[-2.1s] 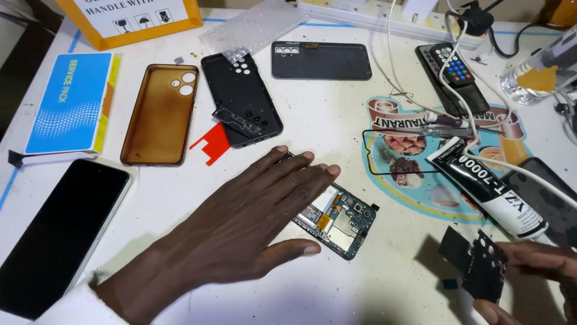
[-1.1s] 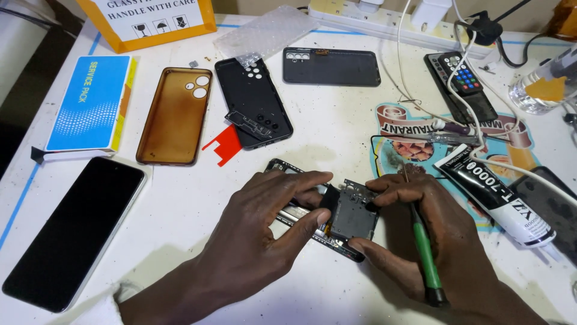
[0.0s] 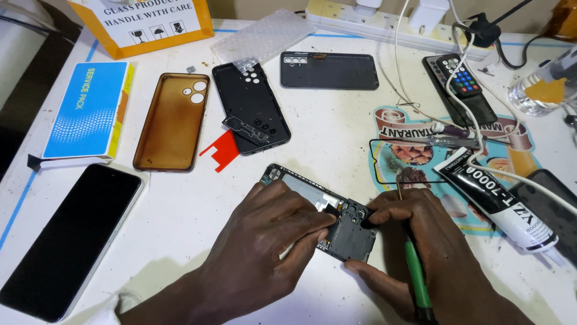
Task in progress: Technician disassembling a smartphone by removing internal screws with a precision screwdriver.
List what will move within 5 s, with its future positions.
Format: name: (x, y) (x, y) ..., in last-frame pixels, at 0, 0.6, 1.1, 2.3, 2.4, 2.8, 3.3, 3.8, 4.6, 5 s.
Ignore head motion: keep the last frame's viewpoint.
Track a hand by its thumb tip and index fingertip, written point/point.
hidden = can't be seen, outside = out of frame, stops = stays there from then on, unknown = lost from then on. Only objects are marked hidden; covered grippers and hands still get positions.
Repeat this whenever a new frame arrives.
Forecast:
green precision screwdriver: (414, 266) (415, 266) (412, 268) (448, 284) (443, 288) (433, 278) (442, 301) (455, 294) (435, 265) (430, 267)
left hand: (324, 227)/(335, 222) (323, 230)/(333, 226) (323, 231)/(330, 228) (329, 252)/(350, 248) (325, 251)/(348, 245) (304, 234)/(337, 229) (310, 252)/(328, 253) (303, 279)/(355, 248) (337, 275)/(351, 259) (337, 279)/(352, 260)
right hand: (348, 265)/(376, 220) (347, 270)/(374, 219) (349, 269)/(372, 230) (387, 248)/(379, 256) (386, 252)/(376, 262) (362, 269)/(374, 246) (384, 269)/(381, 277) (395, 269)/(396, 282) (405, 226)/(392, 233) (405, 208)/(403, 208)

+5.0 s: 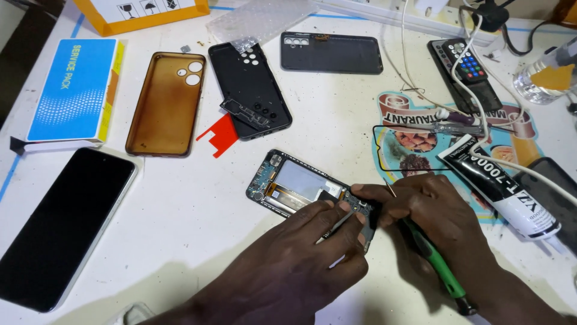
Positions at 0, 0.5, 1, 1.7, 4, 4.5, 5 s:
green precision screwdriver: (433, 257) (425, 294) (415, 272) (428, 310) (425, 324) (419, 319) (426, 318)
left hand: (340, 270)/(355, 251) (333, 252)/(339, 241) (337, 251)/(330, 249) (325, 259)/(332, 257) (370, 294)/(382, 291) stops
right hand: (408, 199)/(406, 198) (387, 259)/(356, 239) (385, 237)/(365, 245) (386, 278)/(375, 255) outside/(463, 316) outside outside

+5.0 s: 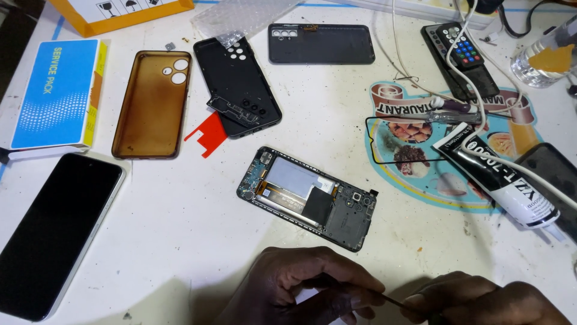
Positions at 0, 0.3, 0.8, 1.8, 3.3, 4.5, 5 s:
opened smartphone with exposed internals: (306, 199) (306, 199) (306, 187) (311, 184) (324, 190) stops
black plastic motherboard cover: (349, 218) (349, 218) (353, 202) (359, 199) stops
green precision screwdriver: (424, 315) (480, 299) (427, 138) (388, 132) (386, 133) (379, 131) (374, 132)
left hand: (363, 294)/(377, 289) (358, 277)/(362, 242) (329, 221)/(336, 219) (326, 212)/(338, 216) (359, 178)/(350, 175) (352, 181)/(350, 175) (357, 186)/(351, 179)
right hand: outside/(459, 324) (459, 319)/(468, 288) (383, 170)/(406, 199) (350, 164)/(357, 164) (367, 167)/(361, 108) (350, 160)/(374, 158) (340, 162)/(382, 137)

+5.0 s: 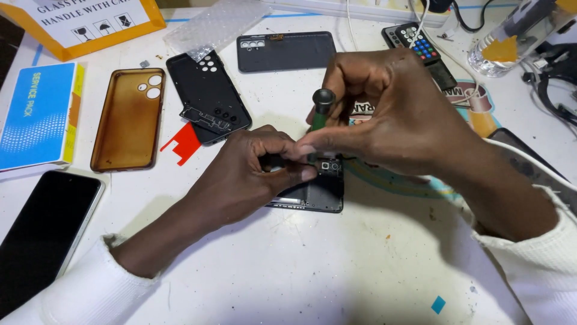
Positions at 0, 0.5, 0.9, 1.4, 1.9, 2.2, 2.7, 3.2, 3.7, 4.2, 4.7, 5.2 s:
green precision screwdriver: (318, 122) (315, 121) (311, 118) (309, 124) (311, 128) (311, 134) (367, 95) (349, 142) (346, 140) (369, 118) (362, 137) (366, 127)
narrow black speaker module: (206, 120) (206, 120) (206, 120) (206, 120) (206, 120) (206, 120) (206, 120) (207, 119) (202, 106) (157, 115) (161, 131) (161, 131)
small black camera lens cover: (224, 115) (224, 115) (224, 115) (224, 115) (224, 115) (224, 115) (224, 115) (224, 115) (224, 115) (224, 115) (225, 108) (234, 91)
left hand: (318, 175)/(314, 170) (318, 171)/(298, 178) (317, 168)/(306, 170) (317, 171)/(310, 174) (315, 176)/(308, 176) (314, 176)/(314, 176) (294, 164)/(315, 151) (207, 128)/(220, 104) (204, 112)/(218, 104) (156, 105)/(178, 112) (216, 113)/(217, 104) (232, 104)/(229, 109)
right hand: (291, 152)/(325, 126) (284, 144)/(310, 102) (290, 143)/(313, 94) (293, 147)/(282, 127) (298, 155)/(317, 124) (303, 158)/(300, 133) (334, 128)/(349, 103) (335, 154)/(343, 138) (335, 155)/(340, 134) (359, 124)/(358, 119) (359, 141)/(355, 125) (366, 135)/(362, 129)

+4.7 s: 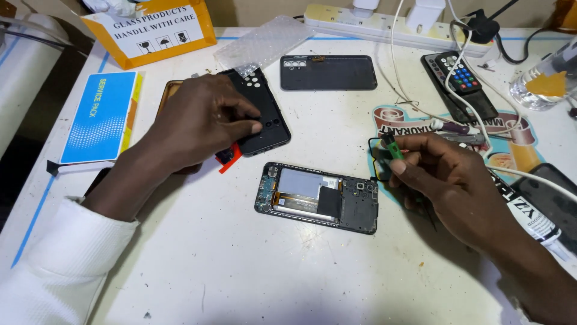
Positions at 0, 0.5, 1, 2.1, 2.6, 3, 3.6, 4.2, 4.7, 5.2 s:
green precision screwdriver: (398, 161) (405, 153) (421, 182) (406, 180) (405, 180) (403, 185) (407, 184) (406, 179) (406, 185) (420, 172)
small black camera lens cover: (269, 124) (283, 110) (363, 176) (361, 184) (360, 184) (359, 184) (360, 185) (360, 183) (361, 185) (369, 181)
left hand: (259, 127)/(260, 119) (278, 121)/(275, 125) (347, 173)/(353, 176) (344, 181)/(355, 183) (342, 180)/(356, 183) (347, 182)/(356, 183) (349, 183)/(354, 182) (347, 183)/(355, 181) (344, 187)/(357, 183) (362, 189)/(364, 162)
right hand: (396, 165)/(392, 149) (405, 160)/(400, 153) (379, 190)/(379, 168) (376, 189)/(379, 185) (375, 189)/(382, 187) (377, 188)/(388, 190) (375, 189)/(382, 187) (375, 186)/(376, 180) (377, 195)/(382, 187) (386, 177)/(399, 168)

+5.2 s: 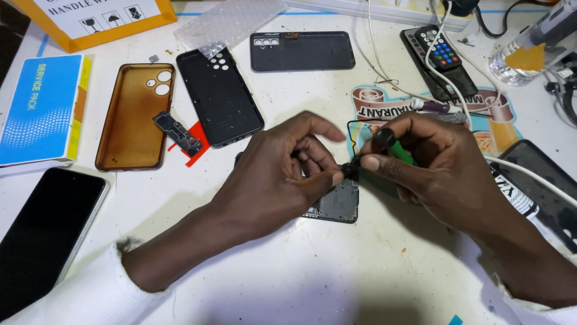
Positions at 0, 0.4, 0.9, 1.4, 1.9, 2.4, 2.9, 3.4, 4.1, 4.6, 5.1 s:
green precision screwdriver: (401, 156) (404, 163) (390, 163) (388, 164) (387, 166) (393, 174) (396, 170) (406, 167) (426, 152) (444, 135) (457, 153)
small black camera lens cover: (348, 168) (342, 146) (336, 170) stops
left hand: (341, 177)/(342, 149) (343, 152)/(341, 127) (320, 162)/(329, 161) (327, 168)/(332, 169) (325, 172)/(337, 170) (347, 226)/(334, 179) (346, 223)/(338, 171) (261, 101)/(267, 89) (238, 115)/(242, 108) (303, 132)/(294, 125) (322, 159)/(320, 129)
right hand: (366, 162)/(379, 153) (348, 173)/(362, 145) (353, 176)/(352, 161) (353, 176)/(358, 171) (353, 176)/(353, 169) (369, 176)/(354, 171) (367, 178)/(357, 172) (390, 169)/(365, 155) (424, 141)/(386, 145) (440, 128)/(426, 121) (460, 148)/(445, 138)

